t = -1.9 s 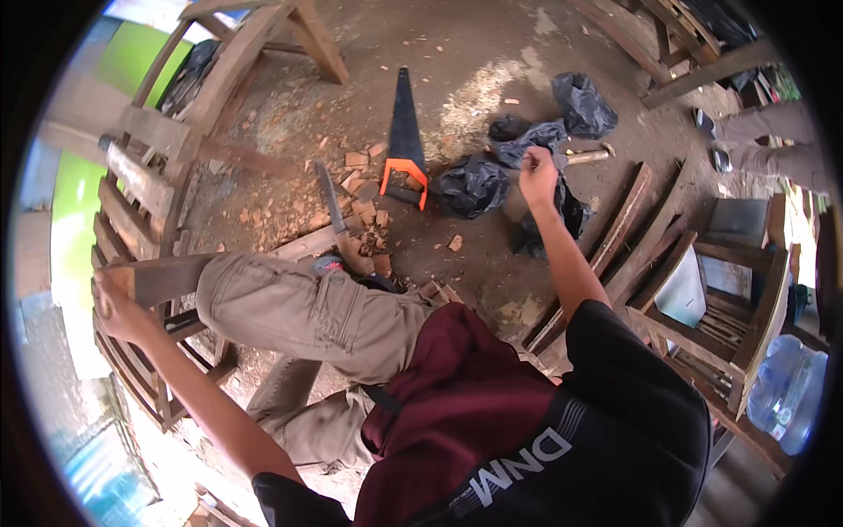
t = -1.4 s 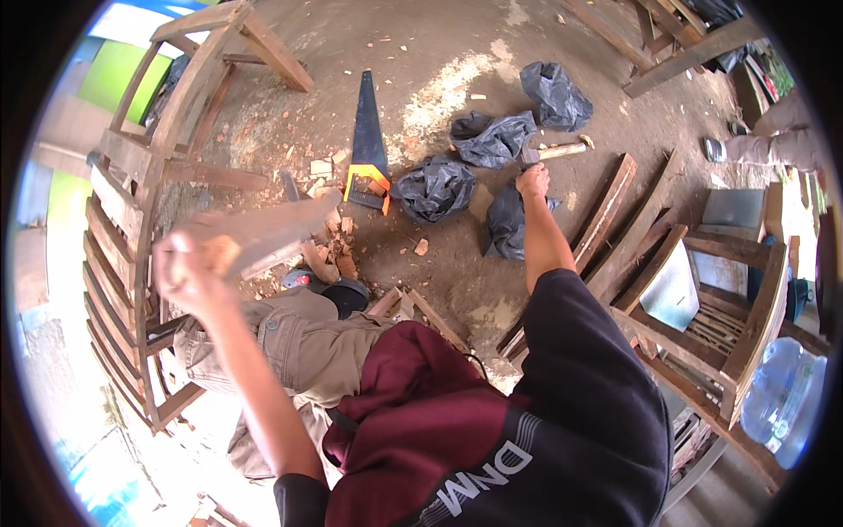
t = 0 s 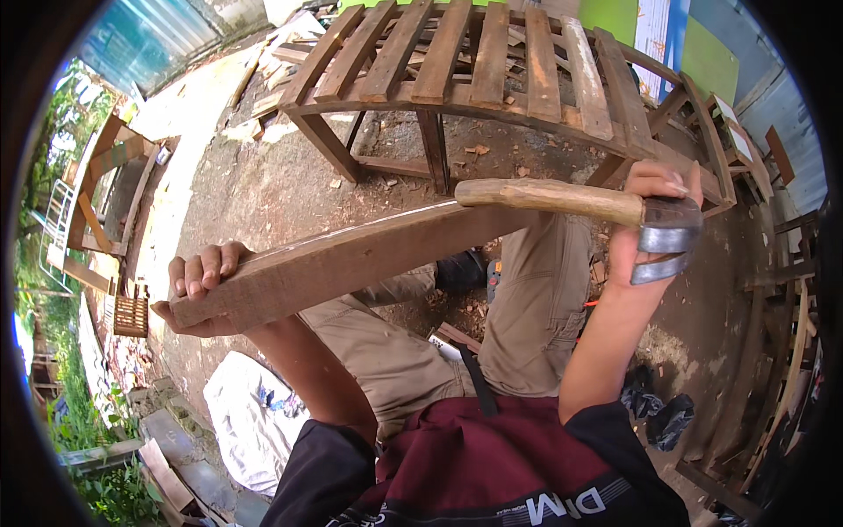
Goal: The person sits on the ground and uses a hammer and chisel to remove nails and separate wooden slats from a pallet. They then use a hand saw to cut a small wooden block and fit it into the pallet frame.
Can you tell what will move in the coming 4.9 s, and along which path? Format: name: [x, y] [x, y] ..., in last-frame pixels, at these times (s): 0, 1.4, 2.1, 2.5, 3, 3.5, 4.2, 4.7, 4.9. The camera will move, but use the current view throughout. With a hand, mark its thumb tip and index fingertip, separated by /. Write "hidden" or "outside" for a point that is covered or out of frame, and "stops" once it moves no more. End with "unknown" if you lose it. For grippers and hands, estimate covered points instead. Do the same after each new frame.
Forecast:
wooden beam with notched ends: [362, 260] [362, 260] [391, 253] [397, 240] [378, 214] [406, 221] [399, 219] [381, 214] [379, 220]
claw hammer with wooden handle: [599, 207] [432, 312] [439, 302] [433, 288] [431, 278] [436, 264] [426, 272] [434, 290] [440, 289]
left hand: [153, 305]/[177, 295] [331, 214]/[365, 205] [423, 214]/[421, 216] [418, 195]/[421, 203] [338, 187]/[372, 180] [382, 197]/[408, 199] [370, 201]/[405, 204] [339, 190]/[371, 183] [333, 199]/[370, 194]
right hand: [696, 174]/[682, 190] [405, 282]/[405, 287] [414, 282]/[415, 288] [415, 274]/[415, 274] [409, 258]/[414, 237] [415, 249]/[419, 252] [406, 263]/[407, 254] [413, 277]/[421, 242] [413, 281]/[421, 265]

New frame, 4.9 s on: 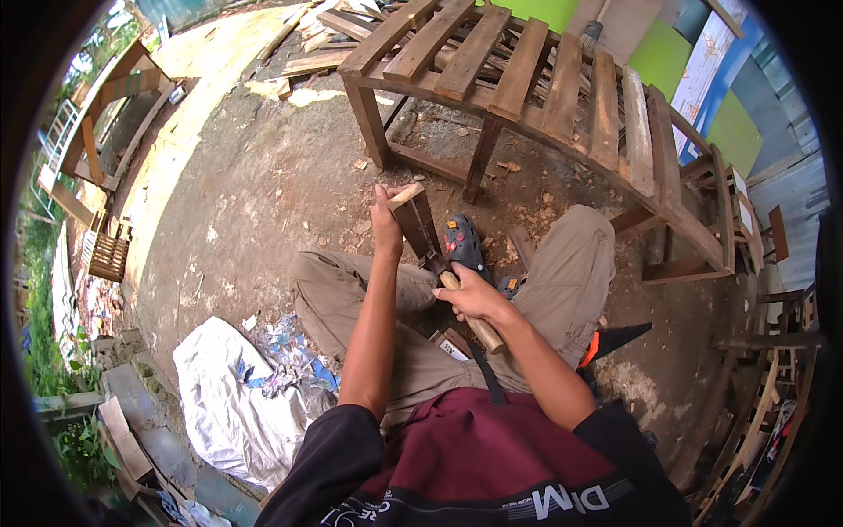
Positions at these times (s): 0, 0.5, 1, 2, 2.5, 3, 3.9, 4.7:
wooden beam with notched ends: [416, 220] [449, 237] [451, 238] [430, 235] [437, 231] [516, 237] [462, 238] [444, 264]
claw hammer with wooden handle: [465, 303] [503, 288] [485, 305] [490, 239] [517, 255] [653, 359] [575, 404] hidden
left hand: [374, 187]/[411, 191] [423, 213]/[451, 219] [428, 209]/[455, 223] [397, 211]/[420, 214] [455, 244]/[420, 196] [532, 278]/[515, 215] [344, 186]/[402, 131] [319, 232]/[357, 203]
right hand: [437, 289]/[444, 274] [468, 273]/[473, 278] [457, 286]/[455, 266] [473, 240]/[511, 212] [501, 234]/[497, 240] [637, 332]/[635, 334] [648, 310]/[646, 308] [541, 295]/[559, 287]

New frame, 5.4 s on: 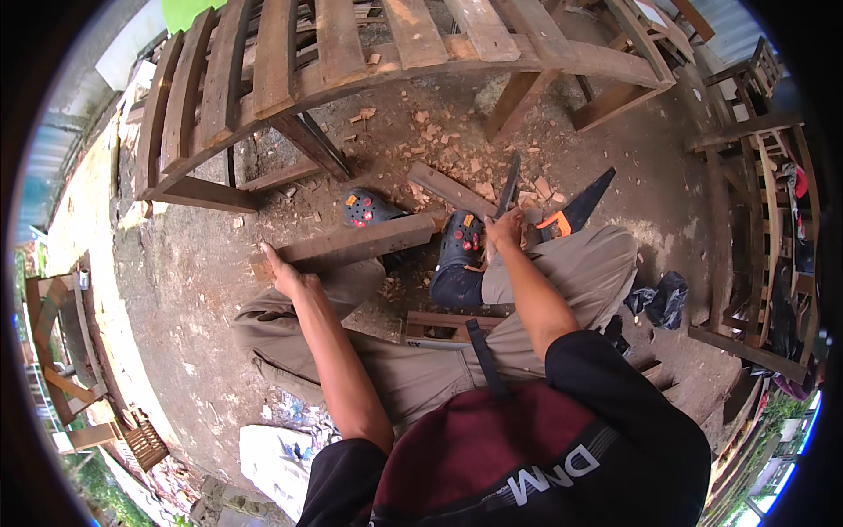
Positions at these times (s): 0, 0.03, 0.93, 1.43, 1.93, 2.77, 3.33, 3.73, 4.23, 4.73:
wooden beam with notched ends: [356, 244] [355, 242] [345, 234] [351, 236] [350, 239] [390, 178] [399, 187] [414, 216] [405, 218] [404, 216]
machete with wooden handle: [507, 195] [507, 195] [510, 200] [527, 200] [513, 190] [523, 213] [468, 194] [429, 226] [424, 208] [443, 169]
left hand: [266, 242]/[278, 249] [266, 241]/[277, 248] [264, 224]/[272, 247] [270, 233]/[280, 241] [284, 234]/[272, 239] [362, 151]/[340, 145] [365, 190]/[347, 162] [391, 236]/[366, 218] [381, 237]/[382, 229] [378, 238]/[384, 236]
right hand: [487, 216]/[520, 205] [485, 218]/[517, 208] [484, 207]/[487, 214] [506, 211]/[512, 214] [495, 204]/[499, 210] [505, 277]/[513, 275] [458, 280]/[466, 265] [439, 298]/[445, 282] [448, 301]/[451, 288] [447, 305]/[453, 293]

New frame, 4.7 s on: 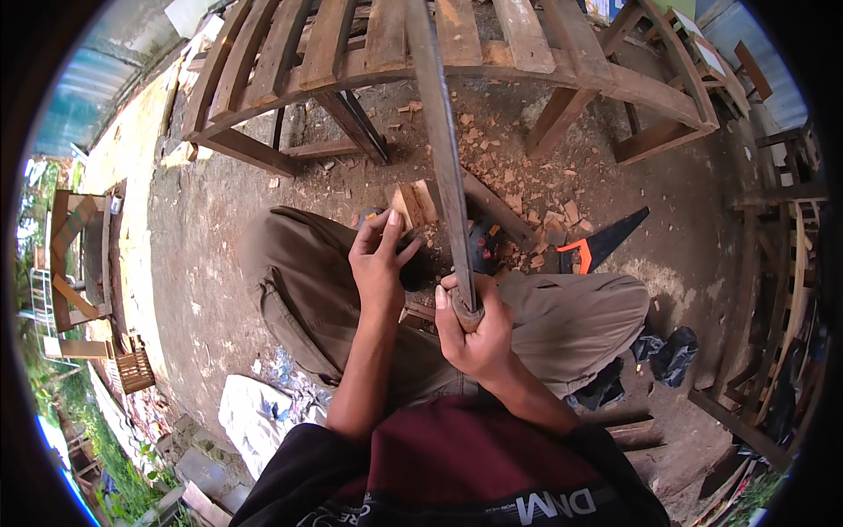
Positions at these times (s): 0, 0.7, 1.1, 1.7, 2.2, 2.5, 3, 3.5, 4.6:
wooden beam with notched ends: [419, 204] [429, 205] [436, 209] [423, 207] [429, 213] [422, 210] [424, 211] [422, 220] [414, 226]
machete with wooden handle: [445, 158] [424, 172] [460, 155] [415, 215] [428, 200] [422, 224] [420, 202] [383, 193] [318, 247]
left hand: [390, 218]/[397, 219] [397, 217]/[402, 223] [403, 220]/[406, 225] [393, 219]/[396, 223] [394, 226]/[399, 230] [390, 226]/[396, 230] [384, 228]/[391, 233] [380, 246]/[385, 249] [374, 260]/[386, 262]
right hand: [437, 295]/[447, 286] [446, 301]/[458, 287] [457, 299]/[468, 287] [448, 306]/[459, 299] [452, 306]/[463, 292] [451, 310]/[457, 300] [451, 312]/[458, 291] [438, 322]/[445, 301] [432, 329]/[440, 311]

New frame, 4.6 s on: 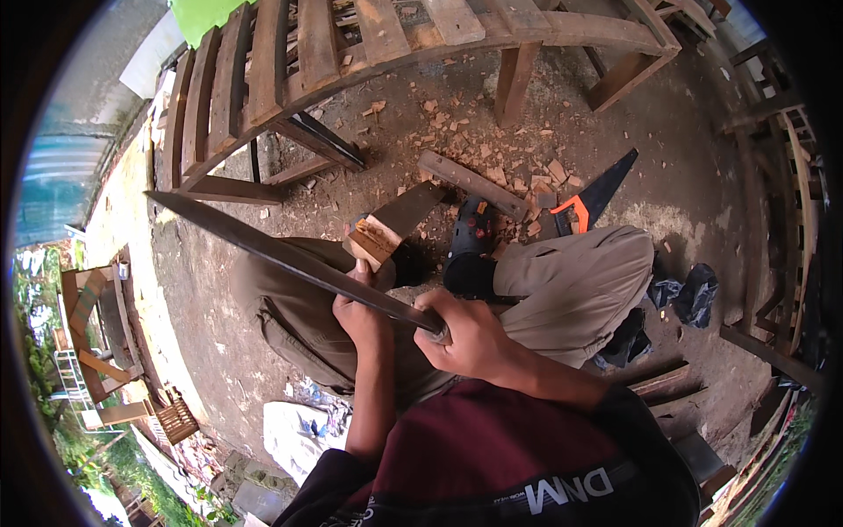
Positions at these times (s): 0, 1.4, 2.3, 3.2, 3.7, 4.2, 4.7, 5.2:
wooden beam with notched ends: [391, 224] [390, 229] [388, 232] [384, 236] [378, 235] [384, 228] stops
machete with wooden handle: [303, 266] [274, 270] [303, 241] [384, 240] [385, 252] [358, 243] [320, 269] [335, 260]
left hand: [360, 265]/[374, 265] [353, 262]/[366, 260] [354, 262]/[365, 260] [351, 266]/[361, 262] [345, 262]/[358, 258] [348, 263]/[361, 260] [355, 269]/[369, 270] [347, 268]/[359, 268]
right hand: [429, 320]/[432, 301] [424, 321]/[423, 301] [423, 314]/[423, 296] [450, 309]/[447, 292] [444, 303]/[447, 286] [432, 305]/[432, 283] [433, 321]/[434, 301] [440, 305]/[445, 291]

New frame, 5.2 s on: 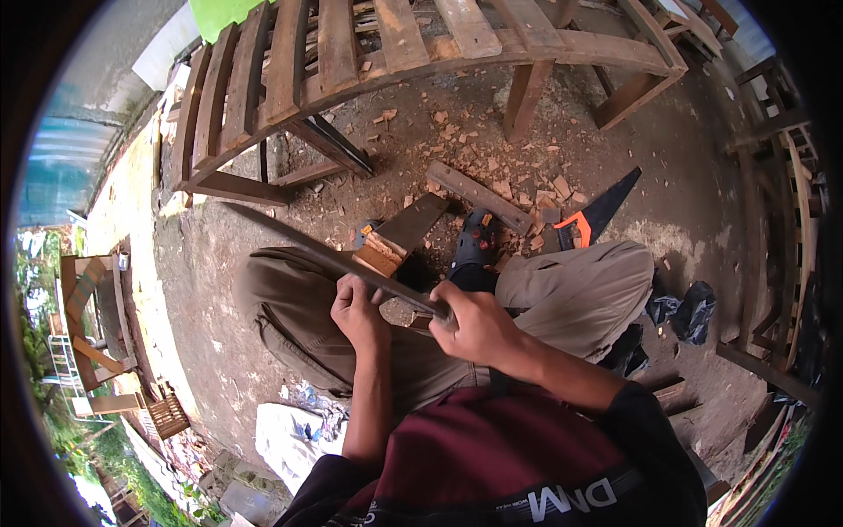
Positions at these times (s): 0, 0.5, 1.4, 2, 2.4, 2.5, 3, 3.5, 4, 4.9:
wooden beam with notched ends: [398, 237] [398, 239] [371, 163] [446, 200] [450, 201] [457, 198] [477, 221] [504, 183] [430, 36] [364, 42]
machete with wooden handle: [342, 263] [383, 257] [439, 221] [407, 229] [408, 232] [414, 223] [436, 225] [584, 235] [623, 229] [612, 234]
left hand: [354, 273]/[366, 273] [360, 274]/[368, 268] [409, 165]/[366, 144] [458, 202]/[448, 145] [456, 202]/[450, 157] [470, 220]/[461, 161] [498, 244]/[499, 199] [550, 184]/[534, 133] [535, 57]/[506, 12] [453, 8]/[432, 6]
right hand: [445, 313]/[450, 300] [449, 302]/[454, 290] [520, 249]/[531, 236] [540, 220]/[541, 192] [543, 226]/[547, 197] [548, 230]/[551, 199] [545, 240]/[563, 216] [575, 228]/[574, 232] [575, 263]/[569, 279] [564, 268]/[560, 279]

